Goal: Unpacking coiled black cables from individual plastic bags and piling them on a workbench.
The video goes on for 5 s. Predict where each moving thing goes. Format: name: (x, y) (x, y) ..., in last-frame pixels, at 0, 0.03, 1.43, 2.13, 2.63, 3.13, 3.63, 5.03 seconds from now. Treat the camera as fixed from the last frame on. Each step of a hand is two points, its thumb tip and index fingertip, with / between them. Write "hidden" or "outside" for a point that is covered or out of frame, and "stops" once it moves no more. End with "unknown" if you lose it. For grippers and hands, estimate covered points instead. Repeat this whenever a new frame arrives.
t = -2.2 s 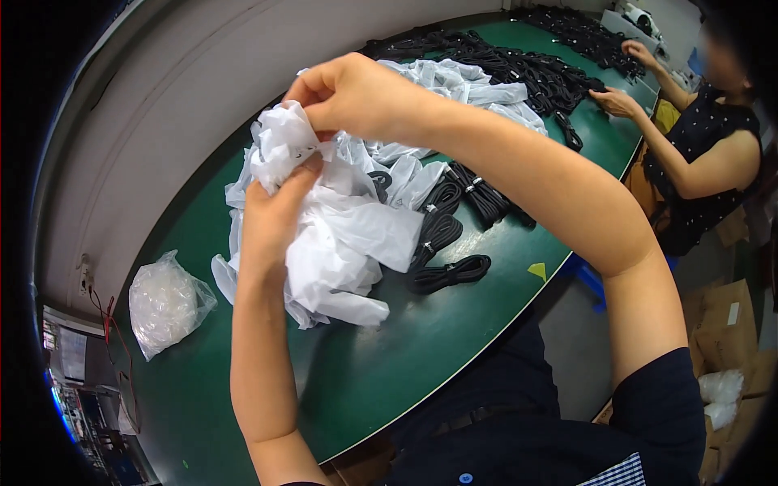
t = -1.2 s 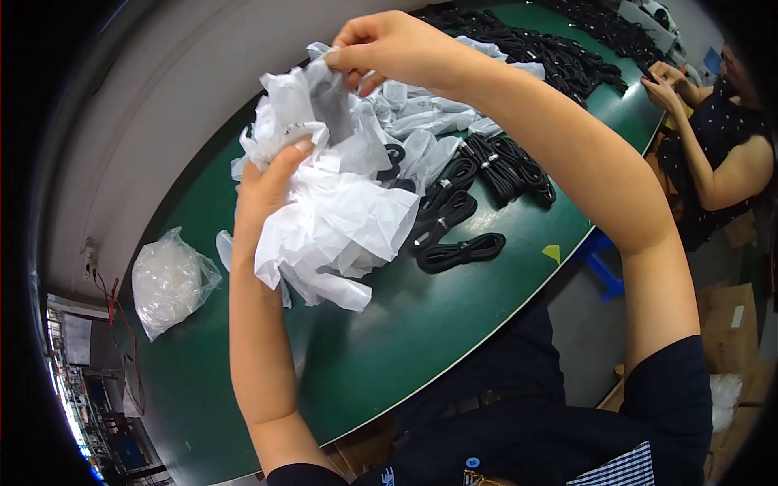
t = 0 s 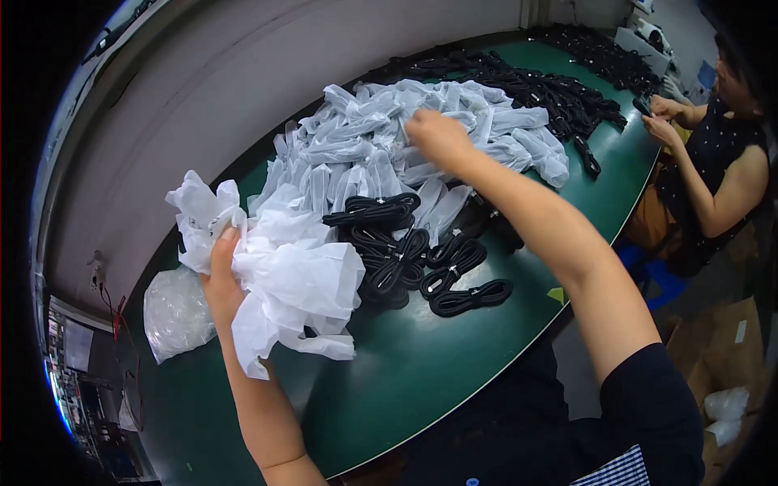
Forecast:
bunch of empty white plastic bags: (282, 267) (279, 268) (311, 285) (314, 280) (338, 280) (347, 277) (344, 257) (390, 239)
white plastic bag: hidden hidden hidden (421, 195) (422, 201) (431, 175) hidden hidden
left hand: (225, 232)/(232, 221) (225, 234)/(230, 222) (275, 246)/(272, 220) (265, 234)/(263, 211) (314, 237)/(304, 218) (317, 225)/(311, 202) (324, 210)/(313, 183) (351, 178)/(342, 154)
right hand: (416, 141)/(410, 136) (417, 132)/(413, 127) (421, 177)/(426, 173) (438, 192)/(438, 175) (436, 205)/(433, 180) (417, 130)/(417, 126) (441, 153)/(438, 148) (338, 133)/(320, 146)

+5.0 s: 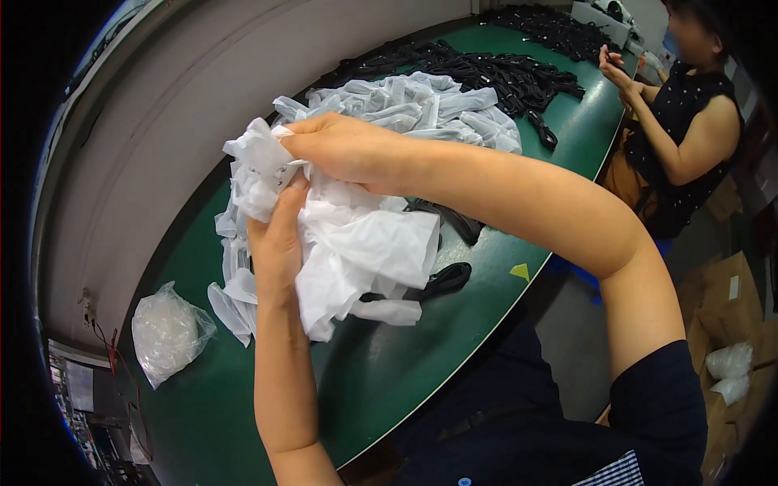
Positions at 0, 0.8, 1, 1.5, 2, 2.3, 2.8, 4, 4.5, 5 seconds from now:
bunch of empty white plastic bags: (340, 237) (304, 255) (303, 262) (324, 250) (304, 264) (317, 260) (342, 240) (269, 227) (397, 124) (522, 163)
white plastic bag: hidden hidden (375, 153) (310, 139) hidden hidden hidden hidden hidden hidden
white plastic bag: hidden hidden hidden (444, 163) (449, 160) (431, 164) (368, 164) hidden hidden hidden
left hand: (295, 184)/(288, 162) (262, 211)/(259, 202) (253, 220)/(254, 210) (292, 205)/(286, 181) (266, 220)/(264, 208) (279, 214)/(274, 203) (317, 195)/(312, 172) (228, 210)/(224, 191) (393, 89)/(392, 68) (544, 150)/(546, 139)
right hand: (277, 144)/(266, 158) (424, 140)/(421, 126) (396, 146)/(397, 138) (315, 117)/(312, 123) (466, 152)/(461, 144) (439, 159)/(438, 152) (350, 133)/(350, 134) (554, 217)/(564, 198) (549, 371)/(545, 371) (584, 364)/(579, 367)

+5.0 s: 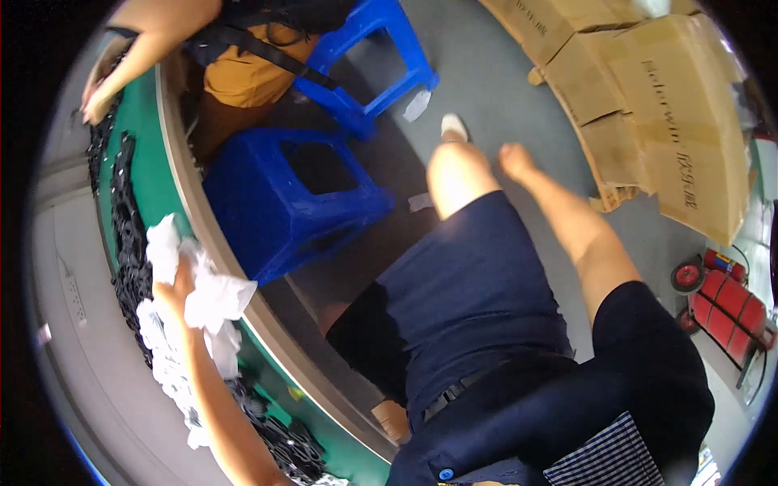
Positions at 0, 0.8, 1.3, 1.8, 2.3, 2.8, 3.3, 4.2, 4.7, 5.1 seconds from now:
bunch of empty white plastic bags: (201, 286) hidden hidden (179, 253) (198, 393) outside (539, 376) hidden hidden hidden
empty white plastic bag: (417, 106) (421, 127) (443, 210) (380, 186) hidden hidden hidden hidden hidden hidden
empty white plastic bag: (421, 202) (421, 202) (428, 220) (386, 201) hidden hidden hidden hidden hidden hidden
white plastic bag: hidden hidden hidden hidden hidden hidden hidden outside (308, 476) outside
white plastic bag: hidden hidden hidden hidden hidden hidden outside outside (334, 484) outside
left hand: (182, 254)/(173, 241) (253, 112)/(253, 106) (264, 107)/(265, 102) (204, 115)/(201, 106) (147, 397)/(157, 353) outside (488, 375)/(483, 380) (464, 397)/(450, 400) outside (352, 485)/outside
right hand: (498, 153)/(498, 158) (428, 133)/(420, 127) (427, 226)/(430, 225) (375, 189)/(378, 190) (201, 398)/(178, 383) outside outside outside (345, 476)/(343, 480) outside

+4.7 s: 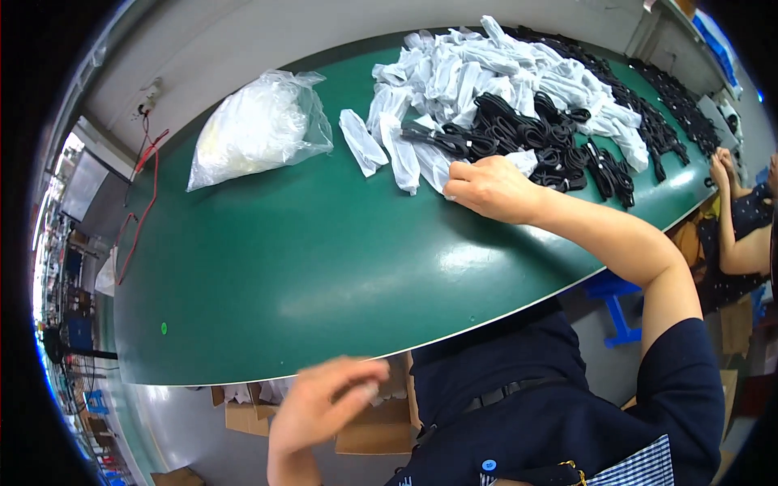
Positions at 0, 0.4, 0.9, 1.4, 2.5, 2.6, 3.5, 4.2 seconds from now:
white plastic bag: (520, 163) (532, 133) (517, 126) (507, 121) (596, 133) (575, 127) (619, 111) (624, 130)
white plastic bag: (434, 165) (490, 134) hidden hidden hidden hidden hidden hidden
white plastic bag: (401, 154) (400, 136) (352, 131) (386, 209) (458, 79) hidden hidden hidden
coiled black cable: hidden hidden (412, 161) hidden (402, 187) stops
small bunch of white plastic bags: hidden hidden hidden hidden (478, 61) (429, 75) (399, 86) (504, 137)
white plastic bag: hidden hidden hidden hidden hidden hidden (594, 81) (588, 97)
left hand: (376, 389)/(384, 369) (407, 185)/(408, 172) (315, 75)/(325, 77) (428, 146)/(415, 142) outside/(473, 17) outside/(437, 7) (427, 26)/(418, 44) (532, 154)/(540, 144)
right hand: (463, 195)/(457, 189) (509, 76)/(502, 87) (418, 110)/(437, 106) (437, 89)/(446, 91) (556, 85)/(551, 88) (536, 79)/(536, 81) (597, 57)/(598, 66) (602, 77)/(603, 84)

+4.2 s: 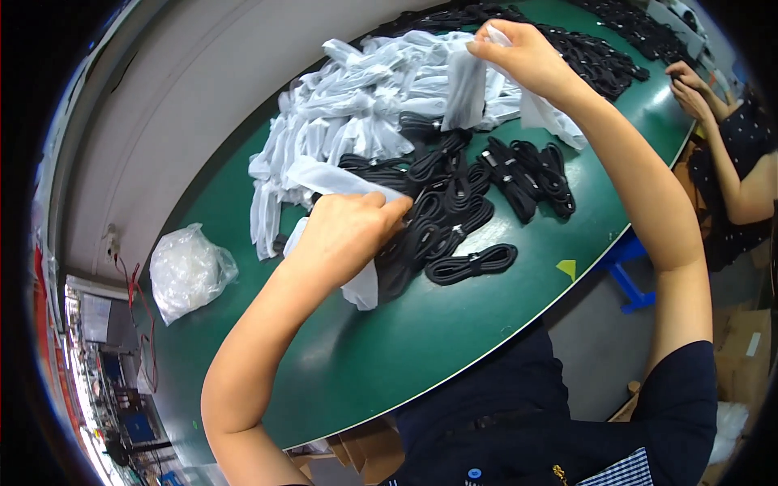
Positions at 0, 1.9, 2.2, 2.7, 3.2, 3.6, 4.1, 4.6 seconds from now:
small bunch of white plastic bags: (346, 225) (434, 168) (425, 165) (339, 131) (417, 130) (437, 62) (402, 152) (346, 466)
white plastic bag: hidden (551, 111) (551, 111) (528, 44) (524, 102) hidden hidden hidden
left hand: (393, 222)/(401, 204) (415, 86)/(422, 121) (391, 81)/(403, 112) (367, 71)/(357, 60) (451, 71)/(443, 70) outside/(414, 4) (325, 22)/(356, 29) (325, 454)/(327, 453)
right hand: (471, 49)/(482, 55) (533, 79)/(540, 77) (528, 74)/(532, 75) outside/(532, 8) (477, 65)/(484, 61) outside unknown

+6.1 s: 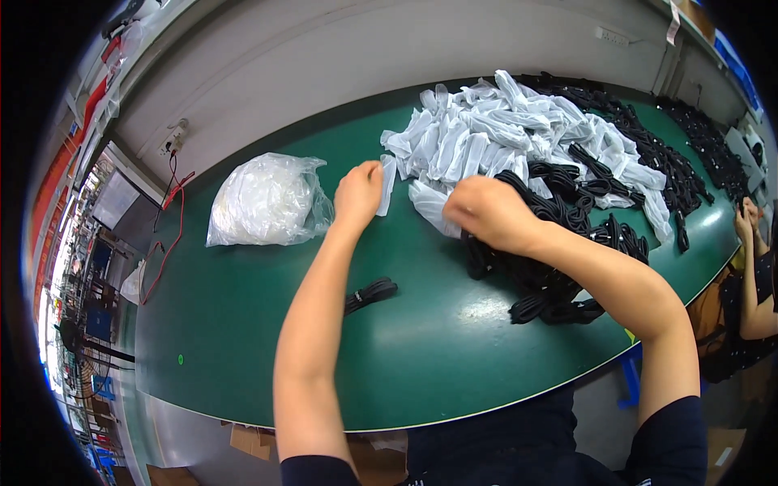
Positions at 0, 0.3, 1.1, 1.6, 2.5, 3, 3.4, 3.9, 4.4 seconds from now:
white plastic bag: (433, 207) (516, 156) (508, 300) hidden hidden hidden hidden hidden hidden
white plastic bag: (385, 185) (380, 206) (410, 170) (462, 231) (428, 160) (488, 125) (462, 122) (445, 99) (365, 105)
coiled black cable: hidden hidden (421, 176) (438, 232) (461, 316) stops
white plastic bag: hidden hidden hidden hidden (555, 185) (497, 183) hidden hidden hidden
white plastic bag: hidden hidden hidden hidden hidden hidden (521, 143) (598, 116) (531, 237)
white plastic bag: hidden hidden hidden hidden hidden hidden (473, 165) (464, 155) (454, 132)
left hand: (379, 171)/(376, 172) (392, 170)/(385, 176) (356, 144)/(375, 132) (469, 243)/(447, 189) (448, 155)/(445, 164) (501, 130)/(499, 132) (473, 136)/(454, 127) (461, 116)/(455, 120) (389, 113)/(398, 111)
right hand: (455, 215)/(460, 214) (545, 104)/(533, 113) (457, 192)/(445, 222) (458, 194)/(464, 203) (564, 173)/(565, 151) (508, 150)/(496, 147) (525, 138)/(529, 135) (606, 85)/(598, 88) (482, 156)/(477, 178)

